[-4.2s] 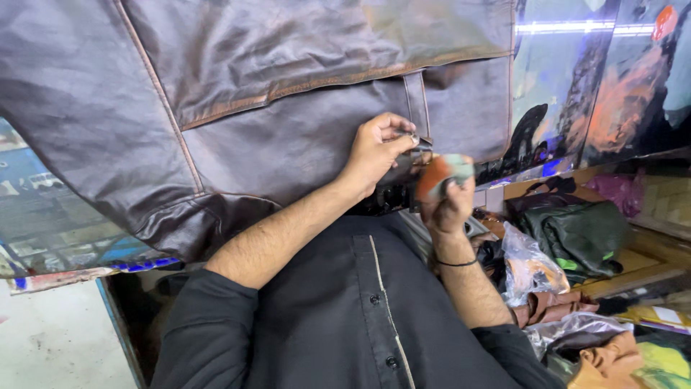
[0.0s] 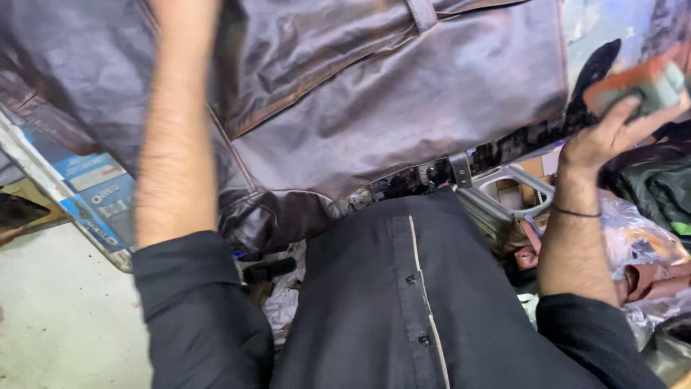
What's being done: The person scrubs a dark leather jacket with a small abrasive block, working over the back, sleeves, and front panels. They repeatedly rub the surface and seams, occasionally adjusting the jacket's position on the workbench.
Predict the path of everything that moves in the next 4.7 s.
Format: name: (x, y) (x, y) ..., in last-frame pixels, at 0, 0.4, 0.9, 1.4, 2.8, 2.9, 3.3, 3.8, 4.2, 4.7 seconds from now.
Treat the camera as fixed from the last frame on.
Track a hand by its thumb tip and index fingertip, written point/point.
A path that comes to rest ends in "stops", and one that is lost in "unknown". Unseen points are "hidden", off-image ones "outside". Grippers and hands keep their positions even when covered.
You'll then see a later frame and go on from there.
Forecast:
dark brown leather jacket: (324, 70) (304, 65) (396, 32) outside (350, 42) (363, 38) (390, 33) (404, 72) (387, 122) (416, 131)
orange and green abrasive block: (635, 90) (588, 73) (588, 33) outside outside outside outside outside outside outside
right hand: (628, 94)/(673, 78) (587, 78)/(625, 75) (610, 44)/(646, 42) outside outside outside outside outside outside outside

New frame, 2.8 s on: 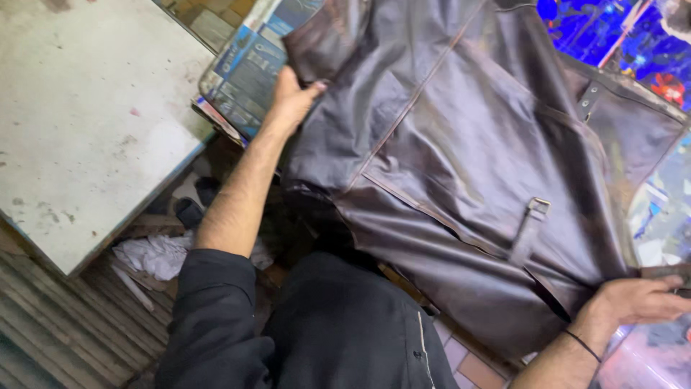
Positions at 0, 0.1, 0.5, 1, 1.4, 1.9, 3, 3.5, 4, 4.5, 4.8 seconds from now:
dark brown leather jacket: (464, 168) (472, 174) (470, 195) (469, 215) (432, 226) (445, 249) (459, 145) (467, 143) stops
orange and green abrasive block: (665, 279) (657, 294) (643, 318) (647, 338) (476, 107) (494, 123) (467, 96) (473, 67) (472, 78) (480, 99) (470, 90)
left hand: (328, 83)/(310, 66) (320, 106)/(290, 78) (351, 83)/(332, 49) (426, 143)/(429, 94) (410, 144)/(414, 115) (413, 92)/(422, 60) (428, 78)/(464, 49) (434, 85)/(468, 47) (432, 83)/(466, 48) (427, 73)/(463, 47) (427, 72)/(461, 46)
right hand: (664, 279)/outside (651, 293)/outside (646, 318)/(685, 346) (657, 339)/outside (484, 121)/(508, 107) (498, 126)/(516, 118) (466, 92)/(478, 97) (469, 60)/(478, 60) (474, 75)/(482, 76) (479, 96)/(489, 95) (472, 96)/(483, 95)

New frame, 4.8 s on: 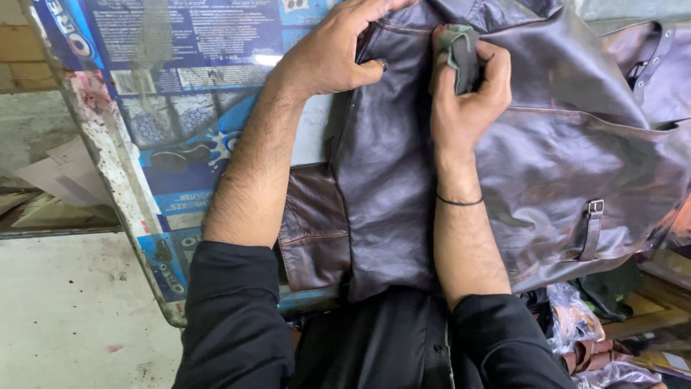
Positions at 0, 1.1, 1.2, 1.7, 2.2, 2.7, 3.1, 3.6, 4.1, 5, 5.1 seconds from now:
dark brown leather jacket: (518, 173) (506, 172) (508, 173) (461, 183) (456, 178) (463, 185) (451, 171) (450, 167) (457, 186) (459, 174) (476, 180)
orange and green abrasive block: (457, 57) (406, 52) (434, 51) (338, 127) (320, 72) (274, 150) (291, 90) (370, 16) (404, 64) (403, 126) (418, 138)
left hand: (380, 63)/outside (374, 68)/outside (373, 64)/outside outside outside outside outside outside (325, 22)/(349, 31) (296, 1)/(359, 7) outside/(359, 6)
right hand: (465, 65)/(482, 60) (416, 50)/(435, 43) (423, 50)/(441, 42) (351, 147)/(324, 116) (352, 85)/(314, 73) (281, 147)/(265, 160) (311, 98)/(285, 108) (396, 49)/(364, 25) (397, 101)/(389, 84) (405, 145)/(405, 125) (411, 155)/(416, 133)

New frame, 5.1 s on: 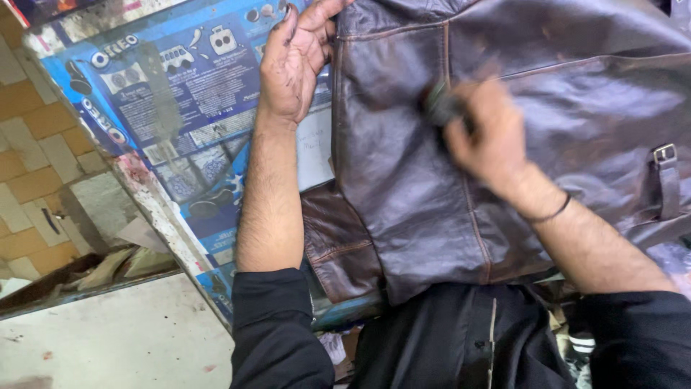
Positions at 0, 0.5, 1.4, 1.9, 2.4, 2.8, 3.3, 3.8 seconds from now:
dark brown leather jacket: (529, 135) (517, 130) (508, 140) (502, 148) (491, 162) (481, 163) (486, 149) (490, 114)
orange and green abrasive block: (443, 106) (432, 146) (363, 127) (421, 125) (350, 117) (416, 59) outside (575, 146)
left hand: (284, 13)/outside (275, 9)/outside (272, 5)/outside (263, 2)/outside outside outside outside outside
right hand: (442, 126)/(438, 101) (443, 159)/(440, 132) (403, 119)/(387, 99) (436, 133)/(425, 126) (392, 95)/(368, 90) (431, 91)/(418, 67) (421, 51)/(414, 18) (563, 148)/(579, 132)

